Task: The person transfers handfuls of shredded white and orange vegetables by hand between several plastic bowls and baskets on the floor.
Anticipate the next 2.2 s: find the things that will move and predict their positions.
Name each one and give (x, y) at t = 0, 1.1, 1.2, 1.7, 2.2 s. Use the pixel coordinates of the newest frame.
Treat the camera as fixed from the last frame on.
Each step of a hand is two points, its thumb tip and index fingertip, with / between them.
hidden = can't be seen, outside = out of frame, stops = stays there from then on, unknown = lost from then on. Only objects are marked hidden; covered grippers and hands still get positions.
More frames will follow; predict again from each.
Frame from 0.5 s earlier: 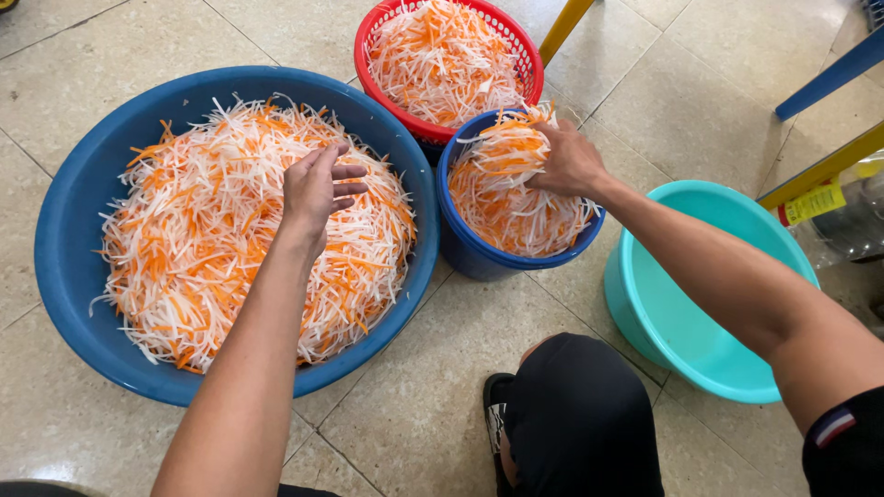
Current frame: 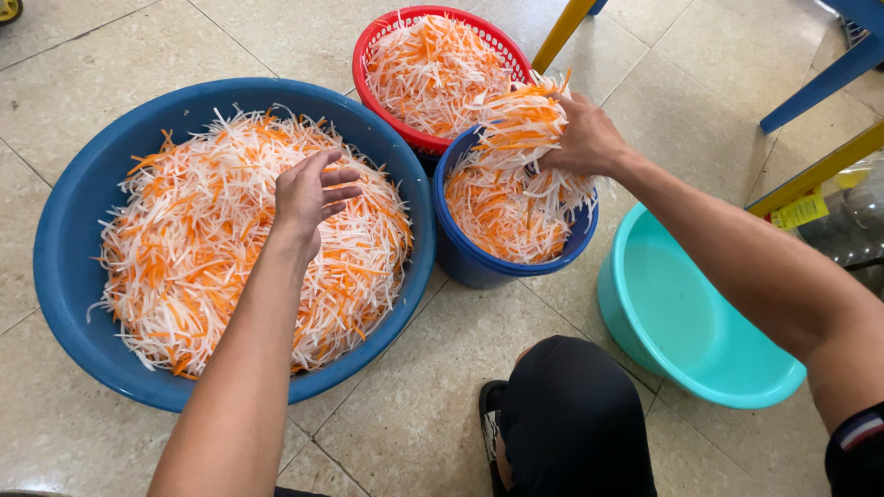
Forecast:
handful of shredded white and orange vegetables: (522, 123) (273, 172) hidden hidden hidden
left hand: (326, 152)/(341, 154) (179, 168)/(179, 156) (187, 167)/(191, 155) (226, 155)/(240, 146) (314, 143)/(333, 142)
right hand: (541, 165)/(547, 99) (299, 193)/(295, 133) (282, 196)/(267, 140) (294, 149)/(286, 127) (498, 226)/(527, 202)

